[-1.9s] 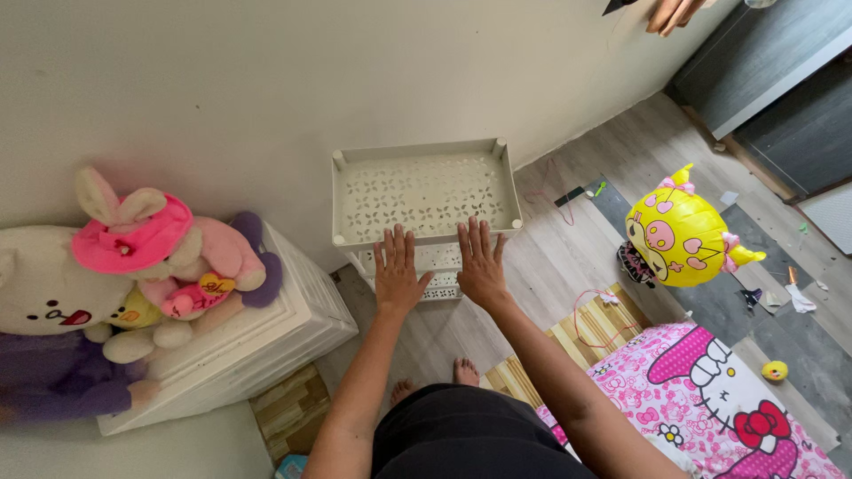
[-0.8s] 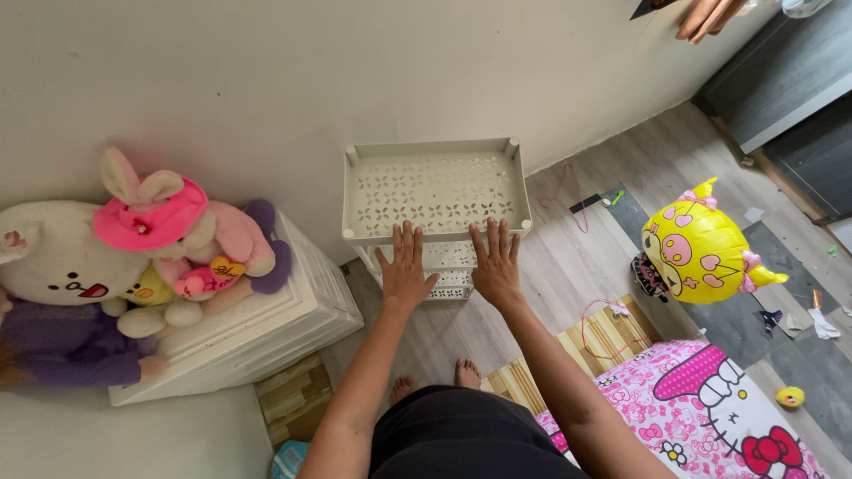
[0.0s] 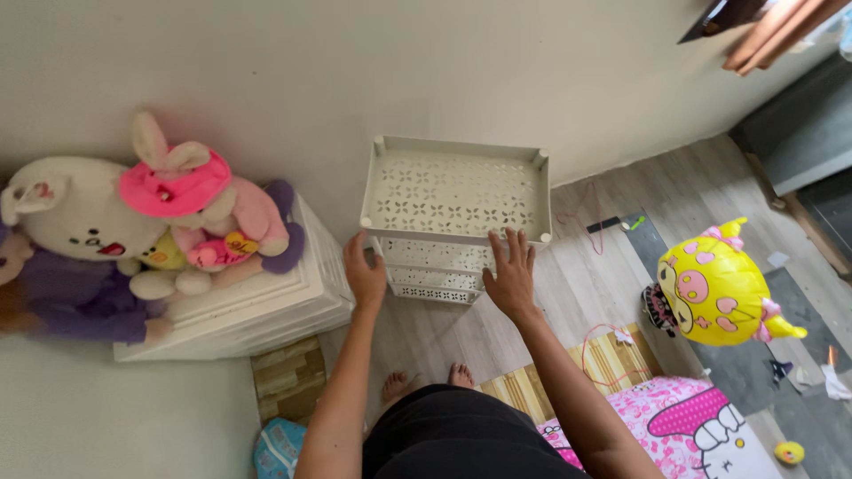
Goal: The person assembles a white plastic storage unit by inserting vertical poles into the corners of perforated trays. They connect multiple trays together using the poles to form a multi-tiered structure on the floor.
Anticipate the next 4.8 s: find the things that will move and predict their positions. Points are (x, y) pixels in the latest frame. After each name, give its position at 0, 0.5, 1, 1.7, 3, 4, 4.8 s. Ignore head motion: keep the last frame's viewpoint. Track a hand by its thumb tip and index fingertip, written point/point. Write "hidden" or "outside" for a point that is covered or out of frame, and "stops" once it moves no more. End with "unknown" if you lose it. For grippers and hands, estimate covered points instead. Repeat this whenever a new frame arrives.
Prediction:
white perforated plastic tray: (455, 193) (436, 158) (426, 135) (413, 146) (415, 193) (410, 203) (401, 206)
white tiered plastic rack: (437, 263) (407, 215) (413, 194) (390, 212) (405, 256) (399, 263) hidden
left hand: (376, 256)/(362, 233) (381, 215)/(375, 201) (395, 209)/(394, 209) (373, 207)/(371, 200) (490, 260)/(500, 255) (496, 178)/(517, 170) (497, 187)/(498, 191)
right hand: (487, 270)/(492, 231) (370, 208)/(375, 193) (374, 201)/(378, 201) (352, 191)/(357, 192) (469, 262)/(470, 253) (491, 206)/(502, 186) (507, 172)/(487, 171)

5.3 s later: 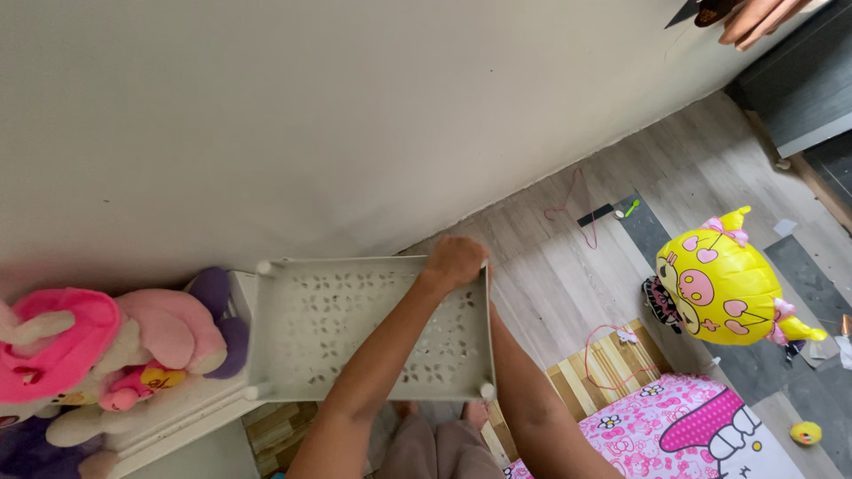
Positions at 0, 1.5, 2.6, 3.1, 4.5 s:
white perforated plastic tray: (370, 330) (561, 282) (549, 359) (522, 343) (522, 343)
white plastic pole: hidden hidden (393, 440) (393, 440) (525, 315)
white tiered plastic rack: hidden (372, 324) (372, 324) (372, 324) (411, 285)
left hand: (484, 254)/(485, 256) (428, 302)/(419, 262) (562, 393)/(560, 365) (553, 401)/(553, 373) (443, 332)/(466, 318)
right hand: (488, 238)/(466, 234) (674, 376)/(676, 349) (621, 359)/(636, 345) (594, 362)/(601, 350) (500, 299)/(497, 314)

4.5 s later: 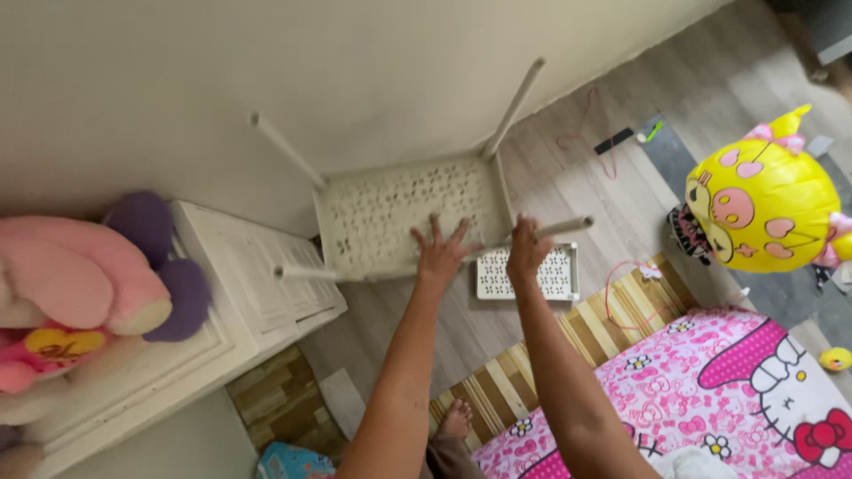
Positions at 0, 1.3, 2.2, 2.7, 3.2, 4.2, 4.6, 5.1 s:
white plastic pole: (549, 232) (578, 199) (547, 258) (529, 254) stops
white plastic pole: (514, 109) (514, 109) (514, 109) (514, 109) (514, 109) (556, 127) (557, 129) (619, 91)
white tiered plastic rack: (413, 217) (432, 193) (419, 204) (421, 198) (427, 201) (440, 213) stops
left hand: (455, 257)/(481, 240) (470, 240)/(497, 228) (495, 239)/(508, 212) (492, 236)/(510, 204) (487, 250)/(506, 236) (515, 218)/(514, 177) stops
right hand: (521, 213)/(519, 230) (528, 220)/(544, 225) (527, 265)/(526, 265) (525, 271)/(520, 277) (532, 169)/(550, 151) (523, 137)/(525, 150) (523, 158)/(536, 156) (555, 134)/(559, 126)

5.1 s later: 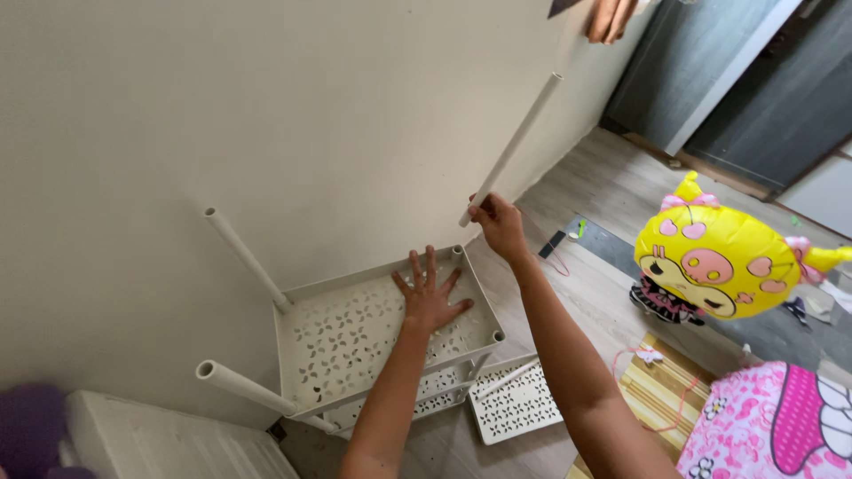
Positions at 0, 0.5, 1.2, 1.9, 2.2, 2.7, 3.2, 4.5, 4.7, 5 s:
white plastic pole: (510, 150) (561, 344) (524, 373) stops
white plastic pole: (248, 389) (248, 389) (248, 389) (248, 389) (222, 369) (240, 361) (240, 359) (243, 357) (243, 343) (237, 347)
white tiered plastic rack: (383, 333) (381, 311) (381, 311) (381, 311) (371, 312) (374, 308) (378, 305) (379, 303) (370, 300) (380, 297)
left hand: (473, 310)/(459, 273) (511, 350)/(515, 340) (497, 330)/(492, 327) (303, 387)/(255, 368) (331, 376)/(294, 341) (322, 368)/(273, 332) (326, 377)/(280, 334) (313, 365)/(281, 335) (320, 379)/(275, 335) (315, 364)/(285, 330)
right hand: (472, 210)/(472, 202) (536, 355)/(532, 359) (509, 395)/(508, 389) (399, 300)/(398, 289) (239, 398)/(257, 363) (254, 371)/(271, 384) (261, 386)/(275, 380) (243, 380)/(272, 378) (264, 392)/(283, 371) (239, 393)/(253, 380)

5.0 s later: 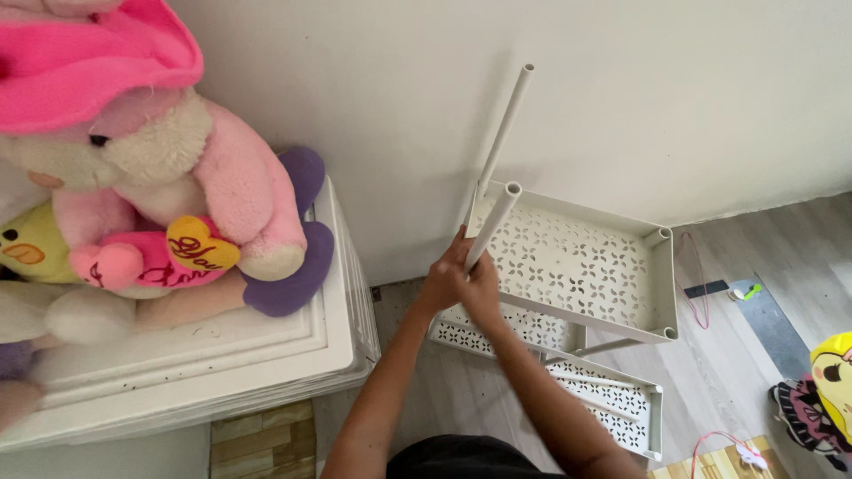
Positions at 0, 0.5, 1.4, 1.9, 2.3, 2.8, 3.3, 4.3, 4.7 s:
white plastic pole: (489, 233) (483, 240) (726, 278) (658, 447) (662, 433) (652, 435) (635, 437) hidden hidden
white plastic pole: (503, 130) (503, 130) (503, 130) (503, 130) (503, 130) (503, 130) (472, 145) (515, 161) (506, 171)
white tiered plastic rack: (570, 263) (572, 264) (556, 279) (556, 279) (556, 279) (556, 279) (541, 287) (564, 314) (559, 322)
left hand: (487, 283)/(478, 240) (492, 302)/(478, 240) (633, 358)/(633, 337) (590, 439)/(605, 433) (578, 430)/(593, 421) (575, 314)/(582, 304) (455, 228)/(447, 233) (488, 235)/(477, 236) (477, 242)/(469, 239)
right hand: (439, 267)/(453, 265) (451, 279)/(470, 279) (641, 322)/(632, 321) (634, 430)/(626, 438) (628, 414)/(617, 424) (733, 342)/(756, 345) (447, 170)/(467, 160) (480, 177)/(493, 190) (482, 194)/(498, 202)

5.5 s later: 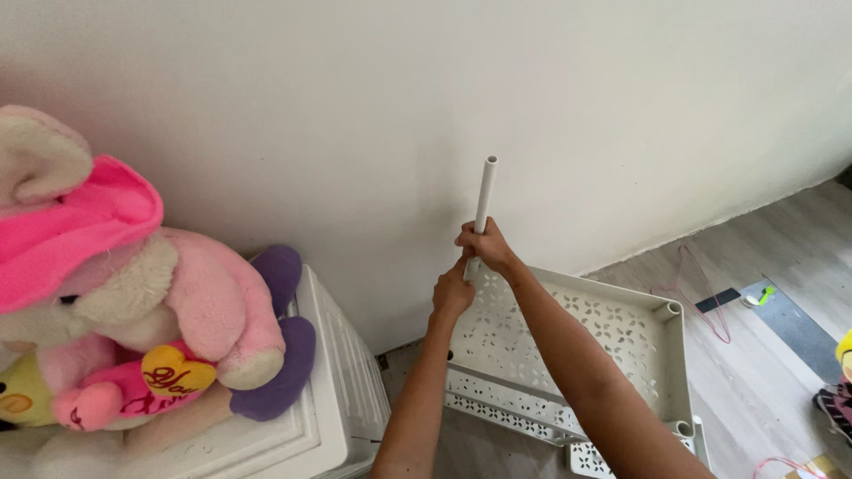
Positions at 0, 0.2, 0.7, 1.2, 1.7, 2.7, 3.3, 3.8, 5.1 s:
white plastic pole: (481, 213) (484, 216) (489, 215) (490, 210) (495, 211) (706, 447) (640, 477) stops
white tiered plastic rack: (570, 349) (570, 347) (573, 343) (573, 344) (581, 337) (538, 323) (538, 323) (517, 327) (563, 300)
left hand: (466, 284)/(465, 254) (467, 286)/(467, 254) (470, 286)/(469, 253) (469, 291)/(469, 255) (474, 289)/(473, 253) (731, 431)/(736, 429) (668, 449)/(675, 448) (641, 435)/(637, 400) (459, 363)/(436, 337)
right hand: (456, 240)/(473, 246) (463, 252)/(483, 240) (464, 246)/(469, 245) (463, 237)/(485, 240) (476, 248)/(484, 241) (723, 435)/(720, 446) (673, 435)/(678, 416) (628, 414)/(628, 393) (640, 374)/(659, 364)

